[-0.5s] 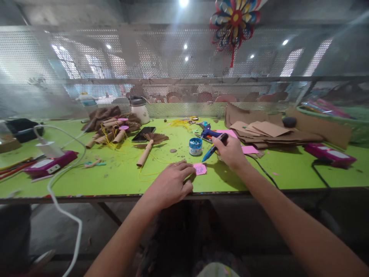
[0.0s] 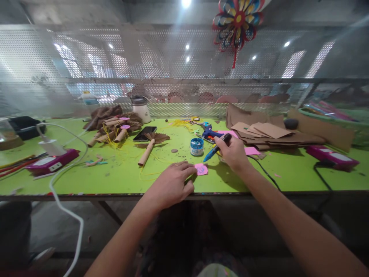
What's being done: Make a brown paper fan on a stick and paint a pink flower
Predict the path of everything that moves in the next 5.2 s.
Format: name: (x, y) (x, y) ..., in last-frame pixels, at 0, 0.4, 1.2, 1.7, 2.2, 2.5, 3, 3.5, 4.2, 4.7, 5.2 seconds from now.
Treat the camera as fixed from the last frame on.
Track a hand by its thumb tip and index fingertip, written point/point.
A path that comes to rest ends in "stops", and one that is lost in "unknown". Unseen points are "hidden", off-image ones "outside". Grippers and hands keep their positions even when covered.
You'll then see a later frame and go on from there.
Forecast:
blue paint pen with black end: (217, 148) (213, 151) (213, 148) (212, 149) (211, 150) (211, 153) (215, 148) (220, 143) (220, 142) (220, 138) (207, 135)
left hand: (190, 181)/(199, 176) (189, 182)/(200, 174) (189, 183)/(200, 175) (189, 184)/(199, 175) (189, 183)/(200, 174) (189, 183)/(200, 175) (190, 182)/(200, 175) (209, 187)/(206, 173) (219, 190)/(209, 175) (197, 183)/(193, 180) (213, 195)/(205, 181)
right hand: (214, 138)/(220, 146) (209, 141)/(216, 148) (211, 140)/(216, 147) (209, 142)/(216, 149) (208, 142)/(214, 149) (208, 143)/(214, 150) (214, 138)/(219, 147) (222, 132)/(225, 140) (222, 132)/(225, 141) (224, 128)/(227, 137) unknown

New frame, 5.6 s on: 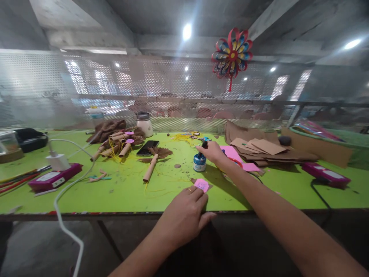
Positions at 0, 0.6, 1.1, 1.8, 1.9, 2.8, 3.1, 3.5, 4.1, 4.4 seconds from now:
blue paint pen with black end: (203, 148) (210, 148) (218, 158) (217, 168) (217, 168) (216, 168) (218, 165) (216, 168) stops
right hand: (197, 146)/(204, 151) (208, 140)/(212, 147) (218, 147)/(223, 153) (214, 158)/(219, 164) (214, 158)/(219, 165) (213, 159)/(218, 166) (217, 155)/(221, 164) (214, 158)/(219, 166) (215, 157)/(221, 166) (212, 159)/(218, 167)

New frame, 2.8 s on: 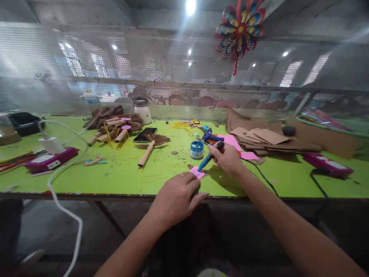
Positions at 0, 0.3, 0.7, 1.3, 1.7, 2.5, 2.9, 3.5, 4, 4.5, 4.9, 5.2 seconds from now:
blue paint pen with black end: (211, 155) (214, 152) (211, 155) (212, 153) (210, 155) (214, 153) (212, 156) (215, 154) (214, 156) (218, 150) (222, 145) (223, 144)
left hand: (206, 194)/(201, 187) (206, 194)/(201, 187) (206, 194)/(201, 187) (206, 194)/(201, 188) (205, 194)/(200, 188) (205, 194)/(200, 188) (205, 194)/(201, 187) (205, 193)/(201, 188) (205, 193)/(201, 187) (205, 192)/(203, 186) (216, 194)/(206, 180) (211, 191)/(207, 181)

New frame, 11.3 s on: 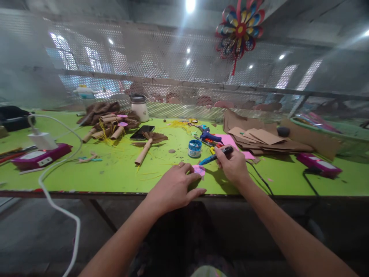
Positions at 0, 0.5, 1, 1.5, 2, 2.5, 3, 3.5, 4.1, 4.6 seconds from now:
blue paint pen with black end: (216, 156) (215, 156) (215, 156) (202, 136) (213, 132) (218, 150) (212, 154) (212, 152) (212, 154) (216, 152)
right hand: (216, 148)/(219, 155) (215, 148)/(217, 155) (215, 149)/(218, 155) (198, 129)/(204, 136) (212, 122)/(218, 131) (218, 139)/(223, 145) (210, 144)/(215, 150) (211, 142)/(215, 148) (209, 144)/(214, 150) (214, 142)/(218, 150)

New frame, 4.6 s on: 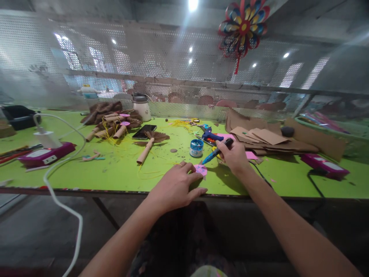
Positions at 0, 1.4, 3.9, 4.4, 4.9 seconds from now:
blue paint pen with black end: (217, 152) (219, 151) hidden (211, 115) (211, 112)
small jar of blue paint: (197, 148) (197, 148) hidden (206, 118) (206, 117)

